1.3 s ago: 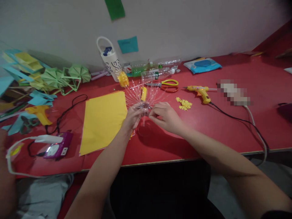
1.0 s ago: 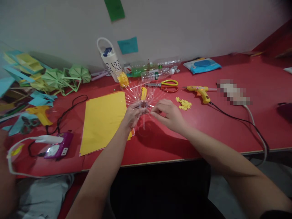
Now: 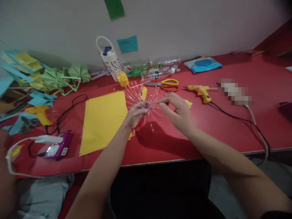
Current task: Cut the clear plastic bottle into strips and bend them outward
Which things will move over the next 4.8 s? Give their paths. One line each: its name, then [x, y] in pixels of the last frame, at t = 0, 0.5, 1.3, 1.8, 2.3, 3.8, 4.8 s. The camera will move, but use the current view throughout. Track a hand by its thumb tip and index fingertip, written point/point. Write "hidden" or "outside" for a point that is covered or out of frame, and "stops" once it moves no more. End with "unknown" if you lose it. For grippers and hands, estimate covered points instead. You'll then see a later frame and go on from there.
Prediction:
left hand: [148, 110]/[149, 104] [150, 112]/[150, 105] [149, 109]/[148, 105] [148, 110]/[147, 104] [147, 109]/[146, 103] [144, 109]/[142, 101] [145, 106]/[142, 102]
right hand: [161, 103]/[157, 108] [154, 106]/[154, 110] [149, 114]/[149, 119] [152, 108]/[151, 112] [163, 107]/[158, 110] [172, 93]/[168, 93] [166, 98]/[165, 99]

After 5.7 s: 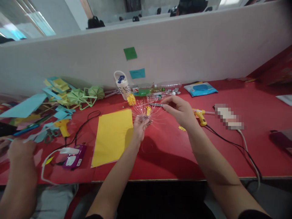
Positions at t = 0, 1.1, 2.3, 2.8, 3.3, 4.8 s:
right hand: [163, 106]/[162, 105] [153, 113]/[155, 112] [150, 118]/[150, 121] [150, 119]/[149, 123] [149, 117]/[149, 121] [152, 115]/[148, 115]

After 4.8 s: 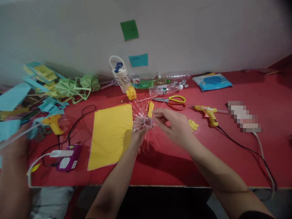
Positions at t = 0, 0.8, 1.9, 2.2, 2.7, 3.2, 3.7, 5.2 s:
right hand: [157, 117]/[152, 117] [156, 120]/[151, 125] [157, 119]/[155, 120] [171, 111]/[167, 113] [167, 114]/[161, 118] [161, 117]/[157, 114] [162, 117]/[161, 118] [160, 120]/[160, 123]

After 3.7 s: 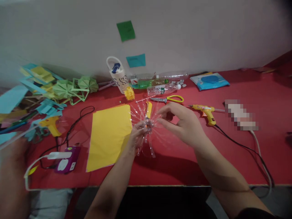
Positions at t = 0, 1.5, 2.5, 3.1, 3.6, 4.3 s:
left hand: [148, 129]/[149, 122] [147, 128]/[148, 123] [147, 129]/[149, 122] [146, 131]/[148, 125] [144, 127]/[148, 122] [143, 126]/[147, 123]
right hand: [159, 117]/[158, 118] [157, 120]/[157, 123] [157, 118]/[154, 122] [157, 120]/[152, 118] [172, 113]/[166, 116] [159, 123]/[155, 124]

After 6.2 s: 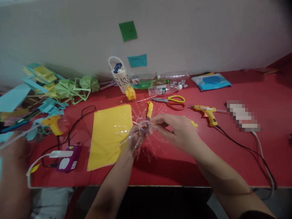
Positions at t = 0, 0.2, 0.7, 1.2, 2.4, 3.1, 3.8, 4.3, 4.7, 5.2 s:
left hand: [145, 126]/[145, 123] [143, 125]/[145, 124] [142, 125]/[148, 124] [144, 126]/[140, 127] [145, 123]/[148, 125] unknown
right hand: [154, 124]/[150, 126] [155, 127]/[149, 124] [164, 123]/[157, 125] [156, 132]/[149, 128] [166, 117]/[164, 122] [158, 123]/[157, 126] [157, 124]/[158, 128] [154, 126]/[155, 130] [158, 125]/[156, 127] [154, 129]/[150, 129]

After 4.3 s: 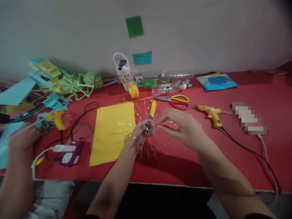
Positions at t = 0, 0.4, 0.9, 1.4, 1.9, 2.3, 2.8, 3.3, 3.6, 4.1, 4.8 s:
right hand: [159, 124]/[159, 129] [162, 123]/[161, 126] [158, 127]/[153, 127] [154, 127]/[152, 129] [154, 127]/[145, 126] [155, 127]/[152, 133] [155, 128]/[147, 125] [166, 122]/[158, 124] [161, 133]/[159, 137] [162, 120]/[160, 125] [161, 122]/[158, 124]

